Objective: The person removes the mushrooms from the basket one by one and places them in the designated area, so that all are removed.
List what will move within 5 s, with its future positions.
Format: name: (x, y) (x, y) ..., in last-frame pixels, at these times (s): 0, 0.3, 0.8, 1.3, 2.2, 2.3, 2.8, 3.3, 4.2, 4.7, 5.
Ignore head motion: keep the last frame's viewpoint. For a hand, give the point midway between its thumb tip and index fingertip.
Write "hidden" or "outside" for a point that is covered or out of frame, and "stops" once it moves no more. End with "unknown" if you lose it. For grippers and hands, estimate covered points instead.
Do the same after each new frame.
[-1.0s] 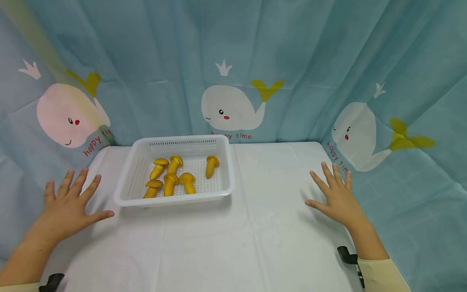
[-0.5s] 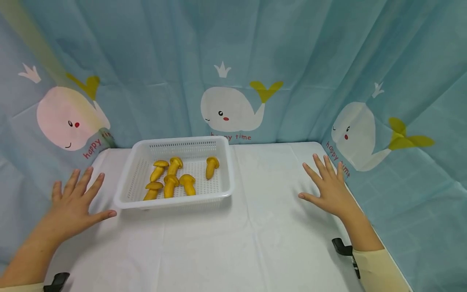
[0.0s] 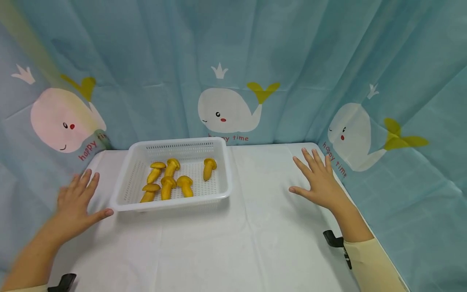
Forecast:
left hand: (97, 195) (99, 192) (103, 187) (111, 189) (115, 193) stops
right hand: (289, 175) (283, 172) (270, 165) (256, 156) (217, 135) (213, 135) (190, 137) (176, 149) (174, 170) (178, 178) (177, 179)

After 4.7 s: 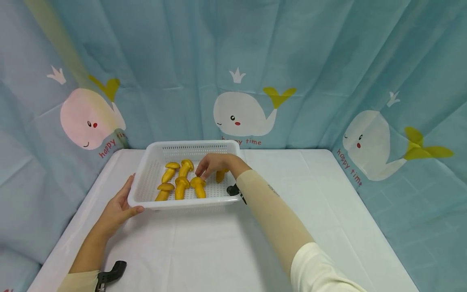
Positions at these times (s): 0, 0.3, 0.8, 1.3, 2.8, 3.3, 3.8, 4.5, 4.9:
yellow mushroom: (198, 187) (198, 187) (199, 187) (199, 186) (214, 156) (231, 153) (247, 154) (260, 159) (261, 163)
right hand: (193, 179) (191, 179) (190, 181) (190, 181) (205, 146) (223, 144) (240, 144) (254, 149) (255, 155)

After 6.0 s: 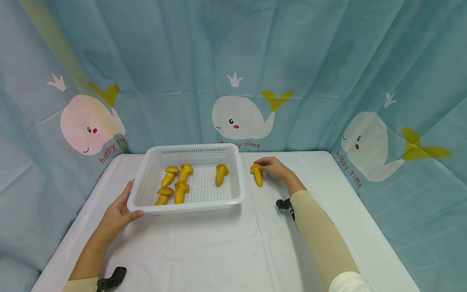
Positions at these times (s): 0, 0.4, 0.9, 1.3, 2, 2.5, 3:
right hand: (252, 166) (252, 166) (251, 166) (252, 166) (253, 153) (241, 140) (220, 140)

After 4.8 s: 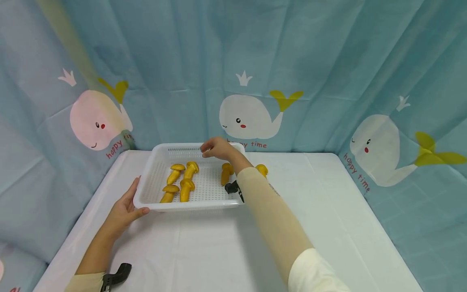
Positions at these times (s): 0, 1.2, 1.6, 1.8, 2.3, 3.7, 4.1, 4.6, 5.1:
yellow mushroom: (190, 170) (190, 170) (189, 171) (190, 171) (190, 166) (205, 153) (217, 155) (237, 158) (258, 161)
right hand: (196, 153) (187, 166) (186, 167) (186, 166) (184, 158) (197, 142) (211, 144) (232, 148) (253, 151)

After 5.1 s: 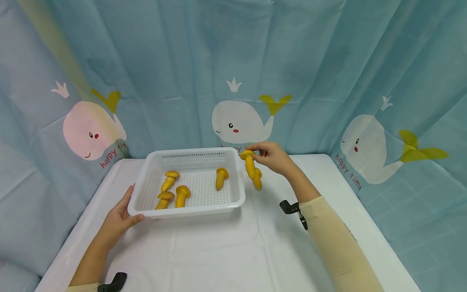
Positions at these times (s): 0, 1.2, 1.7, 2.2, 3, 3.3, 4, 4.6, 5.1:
yellow mushroom: (249, 163) (275, 168) (277, 173) stops
right hand: (244, 154) (271, 160) (273, 165) (273, 167) (272, 168) (273, 167) (273, 158) (266, 144) (246, 132)

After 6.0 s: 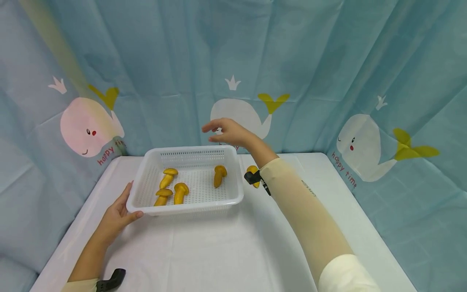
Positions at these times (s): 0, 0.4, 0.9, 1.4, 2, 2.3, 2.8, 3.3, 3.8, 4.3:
right hand: (199, 134) (186, 141) (177, 153) (173, 164) (174, 176) (175, 181) (176, 186) (174, 187) (174, 189) (173, 182)

